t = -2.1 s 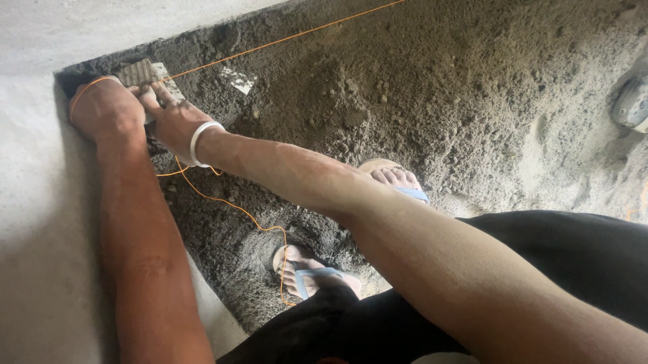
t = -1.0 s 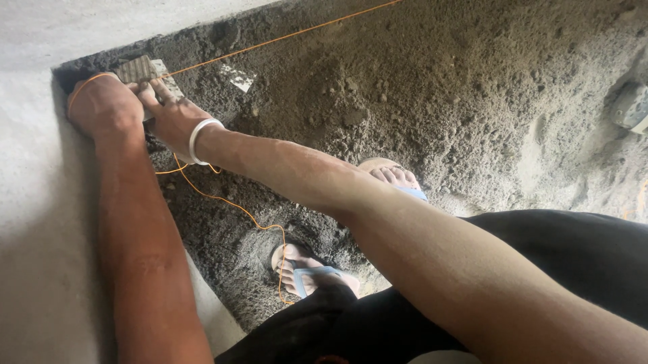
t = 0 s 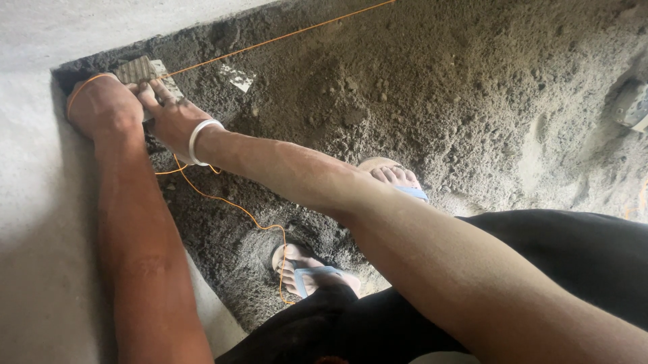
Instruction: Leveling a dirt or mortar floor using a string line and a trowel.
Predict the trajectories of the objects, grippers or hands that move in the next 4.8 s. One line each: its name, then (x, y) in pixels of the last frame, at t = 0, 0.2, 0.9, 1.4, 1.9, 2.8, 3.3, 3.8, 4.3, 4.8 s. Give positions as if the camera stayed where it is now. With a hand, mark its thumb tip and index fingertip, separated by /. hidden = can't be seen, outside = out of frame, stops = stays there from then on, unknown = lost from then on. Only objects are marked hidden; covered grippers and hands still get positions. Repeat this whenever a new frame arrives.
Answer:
orange string line: (187, 69) (188, 69) (188, 70) (187, 71) (178, 65) (181, 168) (183, 200) (179, 193) stops
left hand: (131, 88)/(123, 98) (129, 91)/(127, 98) (130, 95)/(125, 98) (131, 93)/(121, 101) (116, 84)/(112, 93) (122, 76)/(117, 88) (113, 106)/(136, 132) (100, 109)/(136, 125) (101, 108)/(137, 130) (90, 115)/(128, 140)
right hand: (177, 134)/(150, 115) (176, 133)/(152, 119) (178, 133)/(151, 117) (176, 136)/(148, 117) (176, 141)/(154, 118) (159, 95)/(151, 83) (106, 89)/(108, 82) (74, 78)/(113, 88) (78, 78)/(119, 90) (51, 92)/(86, 108)

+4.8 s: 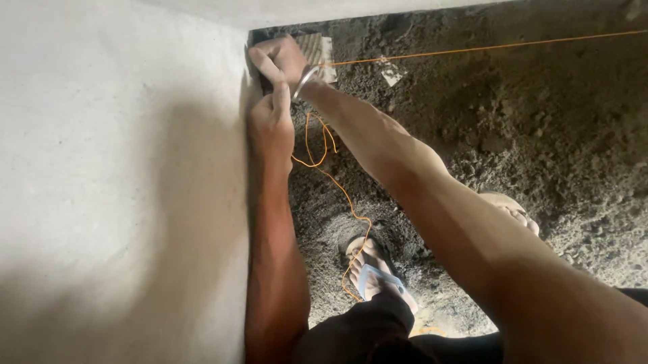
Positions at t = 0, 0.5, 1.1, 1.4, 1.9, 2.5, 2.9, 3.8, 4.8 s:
small ribbed tile piece: (312, 51) (314, 48) (322, 34) (312, 41) (303, 40) (301, 39) (303, 43) (307, 37) (306, 33)
left hand: (279, 81)/(293, 108) (279, 75)/(294, 95) (298, 83)/(301, 109) (296, 87)/(299, 106) (289, 86)/(293, 103) (284, 90)/(290, 104) (284, 91)/(291, 109) (283, 89)/(292, 105) (284, 86)/(293, 109)
right hand: (251, 52)/(265, 69) (248, 45)/(266, 65) (271, 50)/(294, 63) (262, 56)/(282, 68) (253, 53)/(275, 67) (253, 55)/(268, 68) (254, 55)/(268, 66) (260, 49)/(278, 63) (256, 45)/(278, 60)

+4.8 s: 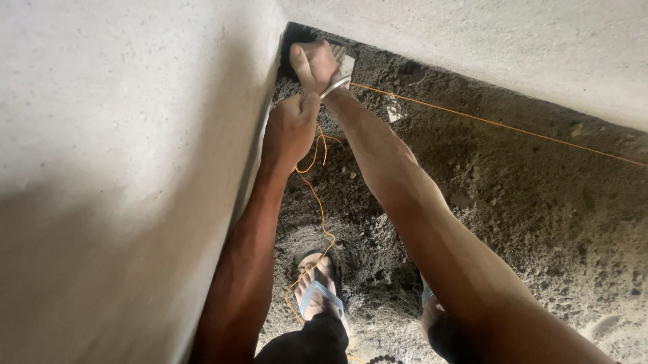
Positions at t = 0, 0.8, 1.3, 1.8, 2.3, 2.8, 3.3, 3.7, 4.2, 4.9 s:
orange string line: (309, 168) (306, 167) (310, 171) (369, 185) (508, 206) (529, 279) (581, 299) (606, 296) outside (568, 294)
small ribbed tile piece: (337, 55) (335, 53) (340, 61) (338, 80) stops
left hand: (314, 95)/(311, 118) (314, 93)/(310, 118) (325, 102)/(319, 120) (355, 125)/(341, 137) (520, 169)/(473, 175) (555, 240)/(520, 229) (641, 234)/(606, 228) (624, 251)/(574, 253) outside (511, 283)/(456, 289)
right hand: (295, 47)/(304, 67) (293, 46)/(304, 65) (311, 74)/(320, 93) (484, 189)/(480, 199) (514, 236)/(513, 241) (523, 298)/(552, 281) (469, 287)/(481, 266) (445, 294)/(451, 276) (421, 289)/(420, 277) (392, 134)/(392, 125)

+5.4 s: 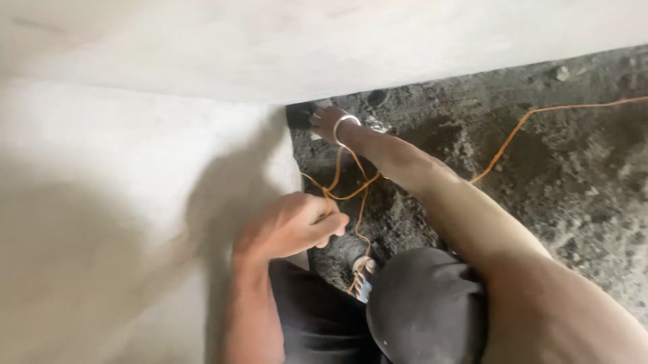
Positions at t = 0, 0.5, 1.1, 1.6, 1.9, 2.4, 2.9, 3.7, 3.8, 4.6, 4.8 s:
orange string line: (370, 182) (370, 173) (605, 116) outside hidden outside hidden hidden hidden hidden hidden
small ribbed tile piece: (321, 107) (363, 115) (450, 132) outside hidden hidden outside hidden hidden hidden hidden
left hand: (342, 215)/(333, 229) (350, 204)/(340, 219) (418, 189)/(406, 197) outside unknown
right hand: (323, 132)/(314, 127) (324, 134)/(320, 127) (436, 149)/(435, 115) outside unknown

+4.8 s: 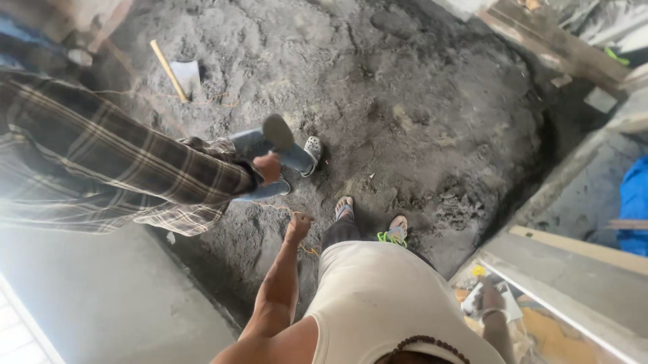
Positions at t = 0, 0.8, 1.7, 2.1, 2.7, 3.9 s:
orange string line: (275, 208) (281, 225) (258, 196) (242, 174) (219, 143) (370, 104)
small ribbed tile piece: hidden (470, 270) (467, 293) (486, 280) hidden outside
left hand: (310, 218)/(313, 216) (309, 226)/(312, 225) (323, 201)/(327, 209) (322, 200)/(326, 209) (313, 146)/(312, 151) (452, 144)/(474, 146)
right hand: (479, 275)/(481, 285) (471, 249)/(470, 254) (472, 277)/(469, 281) (476, 274)/(476, 278) (483, 171)/(482, 177) outside

